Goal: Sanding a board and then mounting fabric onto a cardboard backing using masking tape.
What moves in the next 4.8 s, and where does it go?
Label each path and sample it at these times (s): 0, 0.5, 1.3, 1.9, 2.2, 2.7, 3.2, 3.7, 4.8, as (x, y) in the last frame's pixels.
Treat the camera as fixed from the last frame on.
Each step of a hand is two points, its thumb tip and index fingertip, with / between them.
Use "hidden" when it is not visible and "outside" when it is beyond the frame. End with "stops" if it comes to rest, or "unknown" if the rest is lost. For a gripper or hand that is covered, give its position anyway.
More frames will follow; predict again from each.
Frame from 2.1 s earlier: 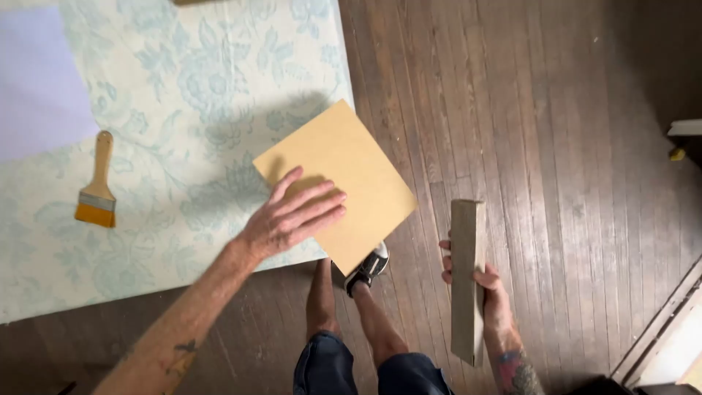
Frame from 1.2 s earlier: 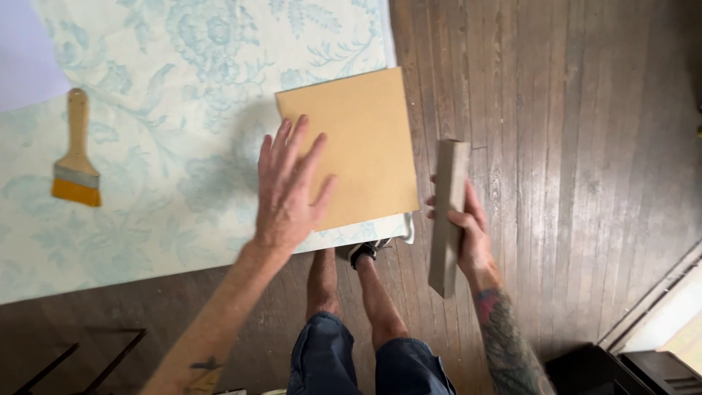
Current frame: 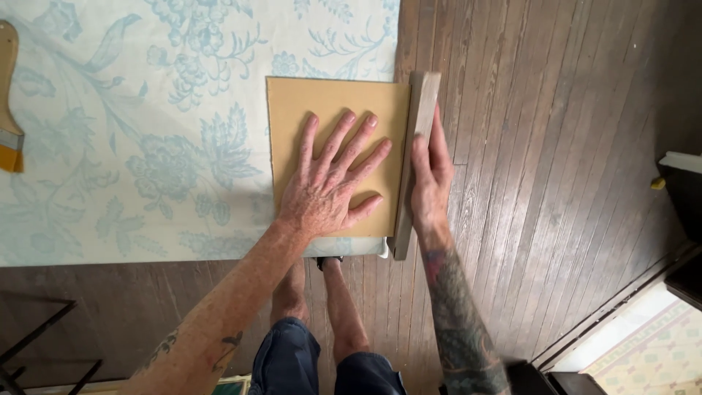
long gray sanding block: (415, 165) (403, 225) (401, 238) (398, 235) (412, 182) (404, 269) (408, 202) (408, 208) (405, 211)
left hand: (380, 195)/(393, 142) (377, 196)/(389, 141) (379, 195)/(389, 139) (380, 198)/(390, 141) (374, 198)/(378, 128) (362, 193)/(368, 128) (354, 195)/(370, 134) (383, 201)/(380, 135) (381, 198)/(384, 135)
right hand: (417, 139)/(436, 102) (407, 203)/(423, 172) (403, 201)/(422, 169) (397, 213)/(421, 179) (397, 167)/(424, 131) (383, 265)/(389, 237) (389, 185)/(398, 150) (409, 188)/(428, 152) (406, 188)/(421, 154)

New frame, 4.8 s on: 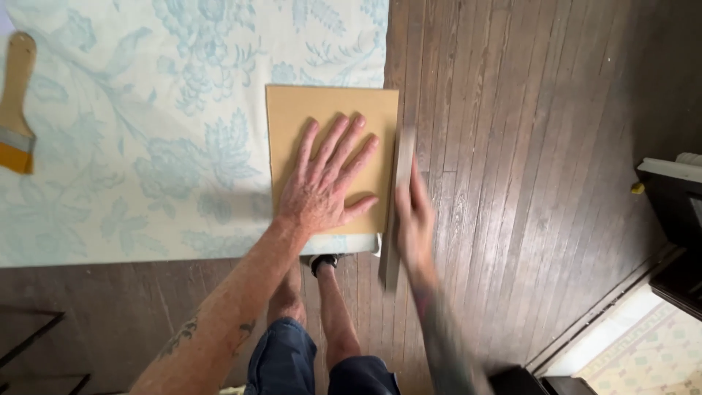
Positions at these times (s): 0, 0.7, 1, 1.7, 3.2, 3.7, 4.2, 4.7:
tan rectangular board: (330, 162) (331, 164) (329, 163) (330, 164) (328, 161) (327, 162) (315, 164) (434, 313)
long gray sanding block: (398, 208) (402, 163) (400, 169) (404, 144) (398, 161) (484, 123) (369, 299) (457, 373)
left hand: (376, 197)/(378, 136) (376, 200)/(377, 140) (375, 199)/(377, 138) (375, 200)/(377, 139) (369, 190)/(375, 135) (358, 171)/(356, 122) (333, 159)/(319, 83) (426, 290)/(408, 285)
right hand: (399, 186)/(413, 155) (405, 134)/(420, 104) (400, 142)/(417, 112) (404, 119)/(420, 87) (390, 141)/(410, 104) (490, 96)/(523, 52) (399, 263)/(392, 240) (482, 369)/(482, 343)

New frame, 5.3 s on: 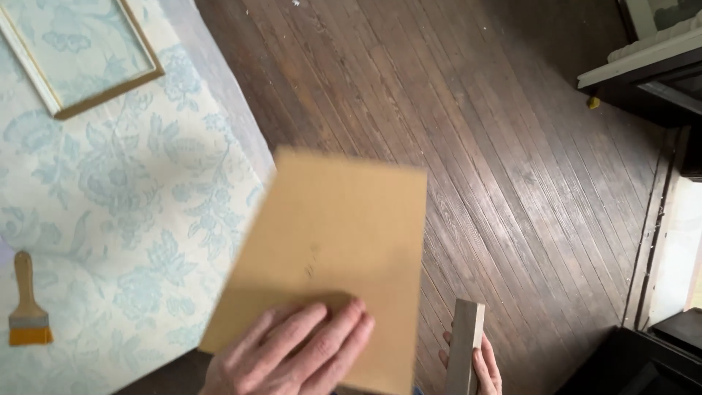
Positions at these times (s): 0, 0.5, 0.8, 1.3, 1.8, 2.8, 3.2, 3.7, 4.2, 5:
tan rectangular board: (327, 269) (275, 233) (247, 224) (250, 224) (241, 224) (243, 223) (238, 223) (244, 222) (242, 224) (228, 239)
long gray sanding block: (462, 375) (456, 368) (403, 319) (327, 245) (326, 274) (282, 171) (286, 178) (273, 179) (414, 347) (352, 277)
left hand: (351, 328)/(368, 317) (299, 307)/(312, 306) (273, 259)/(284, 247) (302, 282)/(289, 240) (283, 232)/(256, 191) (265, 230)/(245, 193) (260, 230)/(241, 192) (268, 222)/(244, 190) (269, 213)/(233, 166) (184, 231)/(181, 241)
right hand: (477, 352)/(472, 326) (469, 336)/(464, 308) (408, 282)/(410, 254) (324, 219)/(320, 199) (319, 254)/(323, 227) (269, 168)/(255, 145) (276, 179)/(262, 152) (263, 166)/(262, 136) (402, 320)/(407, 292) (350, 249)/(355, 225)

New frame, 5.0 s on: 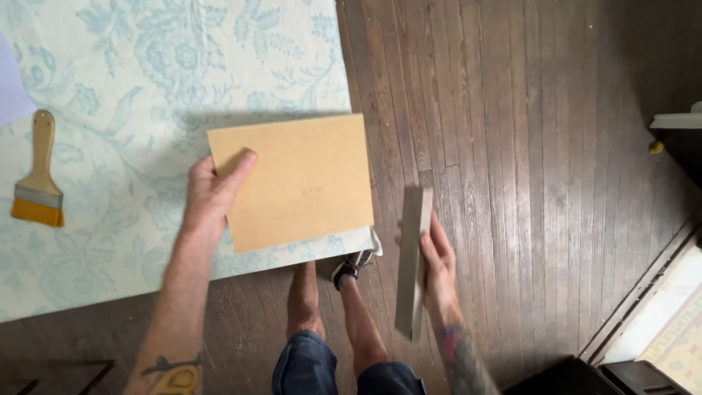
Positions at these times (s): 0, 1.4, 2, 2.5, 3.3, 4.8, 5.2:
long gray sanding block: (414, 262) (378, 166) (390, 240) (429, 271) (393, 228) (384, 173) (389, 141)
left hand: (251, 155)/(241, 164) (359, 192)/(342, 143) (344, 180)/(329, 138) (315, 200)/(308, 133) (346, 206)/(332, 161) (346, 200)/(333, 151) (340, 200)/(332, 153)
right hand: (424, 235)/(430, 207) (372, 146)/(387, 109) (385, 218)/(366, 191) (437, 237)/(449, 212) (397, 201)/(405, 175) (370, 163)/(363, 129) (372, 121)/(383, 91)

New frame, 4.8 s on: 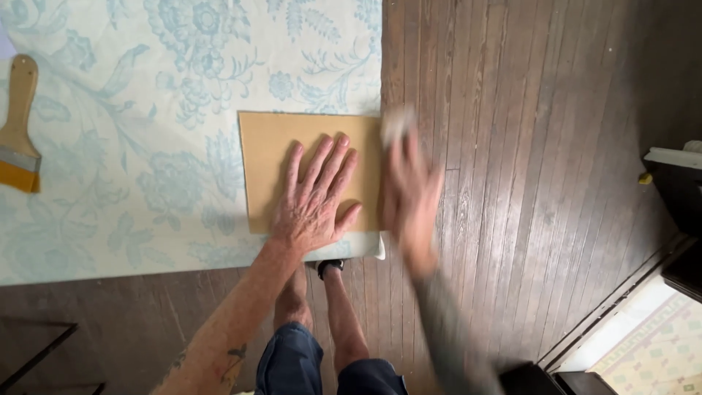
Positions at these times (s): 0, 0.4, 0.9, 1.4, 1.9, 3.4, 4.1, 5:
tan rectangular board: (318, 176) (319, 176) (316, 179) (314, 172) (315, 173) (325, 173) (327, 174) (333, 176)
long gray sanding block: (406, 181) (416, 148) (402, 259) (396, 202) (400, 181) (396, 337) (390, 242) (403, 154)
left hand: (361, 204)/(357, 152) (355, 203)/(357, 154) (281, 203)/(240, 179) (369, 195)/(366, 151) (370, 200)/(366, 153) (343, 103)/(333, 104) (372, 179)/(372, 132) (377, 179)/(377, 133)
right hand: (391, 167)/(392, 132) (402, 125)/(417, 93) (417, 232)/(415, 208) (396, 176)/(411, 147) (399, 157)/(417, 123) (388, 316)/(386, 283) (392, 218)/(407, 189) (405, 120)/(420, 87)

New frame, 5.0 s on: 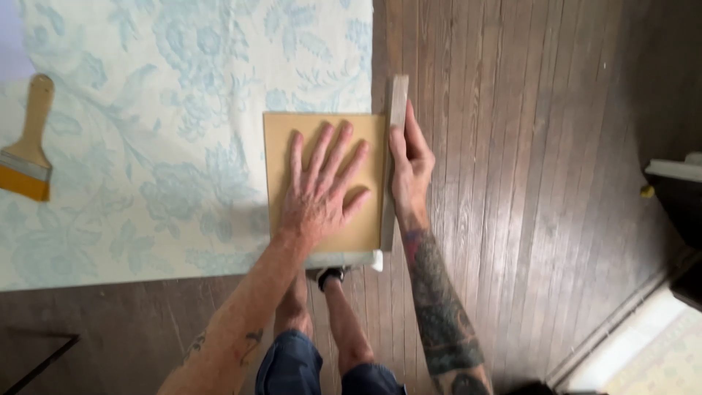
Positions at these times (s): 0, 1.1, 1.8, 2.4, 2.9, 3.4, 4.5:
long gray sanding block: (394, 162) (389, 170) (387, 269) (395, 224) (392, 278) (396, 161) (400, 170)
left hand: (370, 188)/(368, 143) (365, 188)/(363, 141) (336, 171)/(338, 132) (338, 173)/(341, 135) (336, 175)/(341, 134) (339, 176)/(345, 136) (335, 170)/(341, 133)
right hand: (394, 131)/(408, 99) (388, 136)/(403, 103) (361, 249)/(357, 216) (374, 206)/(373, 175) (368, 264)/(366, 235) (378, 148)/(373, 110) (378, 150)/(374, 111)

